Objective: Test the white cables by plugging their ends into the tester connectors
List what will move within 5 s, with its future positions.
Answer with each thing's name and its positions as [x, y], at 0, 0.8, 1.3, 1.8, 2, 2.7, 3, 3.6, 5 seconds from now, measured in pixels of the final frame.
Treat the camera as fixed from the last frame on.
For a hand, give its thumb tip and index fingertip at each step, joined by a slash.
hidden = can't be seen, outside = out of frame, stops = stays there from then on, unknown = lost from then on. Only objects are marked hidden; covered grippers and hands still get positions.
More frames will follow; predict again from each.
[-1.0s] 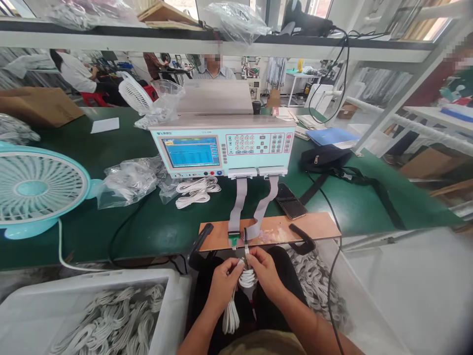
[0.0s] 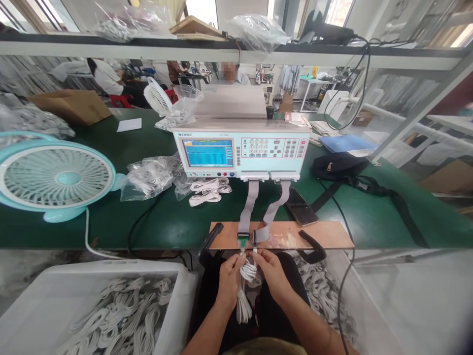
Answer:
coiled white cable: [249, 272] [250, 270] [258, 289] hidden hidden hidden hidden hidden hidden
coiled white cable: [243, 306] [241, 295] [247, 326] [262, 321] [263, 300] [254, 317] [252, 329] [257, 282] [254, 277]
left hand: [246, 256]/[247, 267] [246, 251]/[245, 263] [256, 266]/[256, 279] [260, 275]/[261, 284] [262, 282]/[262, 277] [256, 287]/[253, 298] [257, 293]/[258, 306] [249, 272]/[247, 275] [246, 254]/[251, 254]
right hand: [255, 253]/[249, 256] [253, 255]/[249, 257] [259, 270]/[260, 280] [283, 306]/[275, 303] [262, 302]/[256, 305] [262, 303]/[260, 311] [259, 313]/[258, 312] [262, 265]/[261, 273] [254, 255]/[253, 260]

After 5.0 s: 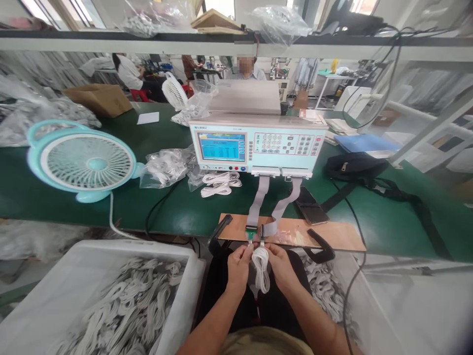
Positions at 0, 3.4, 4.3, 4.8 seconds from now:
coiled white cable: [261, 267] [322, 284] hidden hidden
coiled white cable: hidden [273, 296] [260, 314] [247, 309]
coiled white cable: hidden [266, 301] [264, 322] [263, 336]
left hand: [254, 245]/[259, 246] [263, 254]/[263, 264] unknown
right hand: [263, 247]/[261, 252] [319, 277]/[317, 280] [264, 297]/[258, 297] [258, 302]/[255, 302]

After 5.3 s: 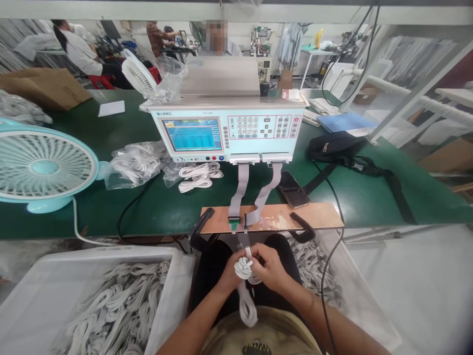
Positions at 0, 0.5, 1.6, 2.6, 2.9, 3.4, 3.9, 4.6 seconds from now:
coiled white cable: [245, 268] [241, 258] [246, 257] [246, 257] [246, 256] [246, 256] [244, 255] [245, 265]
coiled white cable: [239, 307] [228, 292] [239, 283] [240, 280] [246, 278] [247, 278] [238, 275] [247, 289]
right hand: [252, 260]/[248, 263] [250, 244]/[248, 248] [244, 236]/[244, 242] [243, 236]/[242, 242] [243, 236]/[241, 240] [243, 236]/[241, 240] [243, 236]/[239, 238] [243, 242]/[245, 249]

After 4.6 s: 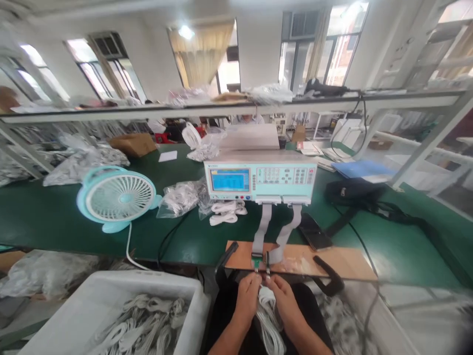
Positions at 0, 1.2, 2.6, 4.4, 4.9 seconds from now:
coiled white cable: [271, 335] [269, 313] [269, 294] hidden [259, 292]
left hand: [262, 271]/[261, 285] [270, 293]/[275, 304] [264, 282]/[266, 284] outside outside
right hand: [266, 276]/[268, 286] [276, 308]/[273, 306] [270, 276]/[271, 284] unknown

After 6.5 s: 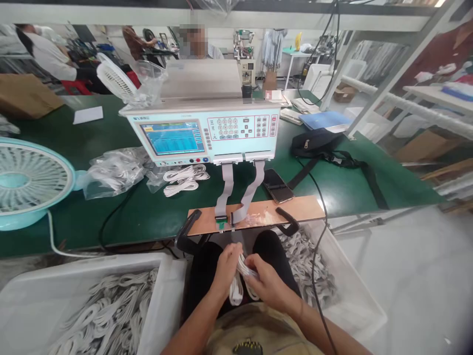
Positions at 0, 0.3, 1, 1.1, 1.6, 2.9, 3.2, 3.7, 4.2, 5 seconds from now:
coiled white cable: [248, 275] [254, 269] [236, 265] [234, 259] [229, 252] [227, 251] [227, 249] [230, 258] hidden hidden
coiled white cable: [236, 289] [220, 304] [209, 295] [212, 288] [217, 283] [218, 278] [219, 263] [226, 276] [241, 279] [232, 278]
left hand: [240, 244]/[242, 256] [235, 262]/[235, 256] [236, 253]/[235, 260] [233, 247]/[233, 253] [226, 241]/[230, 243] [222, 234]/[226, 242] [223, 231]/[223, 243] [226, 236]/[228, 245] [234, 235]/[239, 248] [232, 259]/[235, 267]
right hand: [247, 280]/[244, 272] [255, 265]/[250, 265] [240, 255]/[238, 261] [239, 245]/[236, 250] [232, 237]/[234, 246] [229, 232]/[228, 240] [230, 232]/[227, 237] [229, 238]/[229, 245] [260, 274]/[255, 269] [242, 274]/[232, 266]

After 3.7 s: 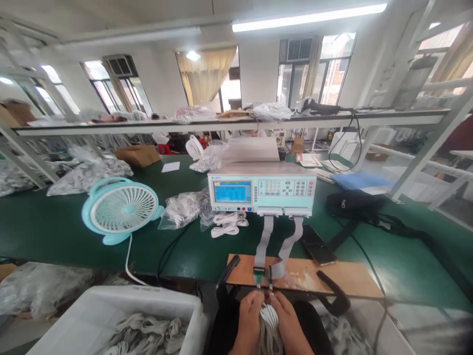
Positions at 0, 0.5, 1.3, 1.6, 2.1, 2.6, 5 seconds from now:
coiled white cable: [265, 343] [281, 354] [271, 349] [276, 328] [267, 312] [268, 312] [259, 309]
left hand: [266, 288]/[266, 301] [272, 290]/[277, 309] [270, 322]/[273, 334] [270, 308]/[272, 316] [262, 296]/[264, 298] [257, 289]/[259, 302] outside/[107, 343]
right hand: [268, 292]/[267, 302] outside/[297, 348] [282, 347]/[271, 332] [278, 307]/[276, 316] [271, 290]/[271, 299] [269, 284]/[268, 292] [259, 290]/[263, 289]

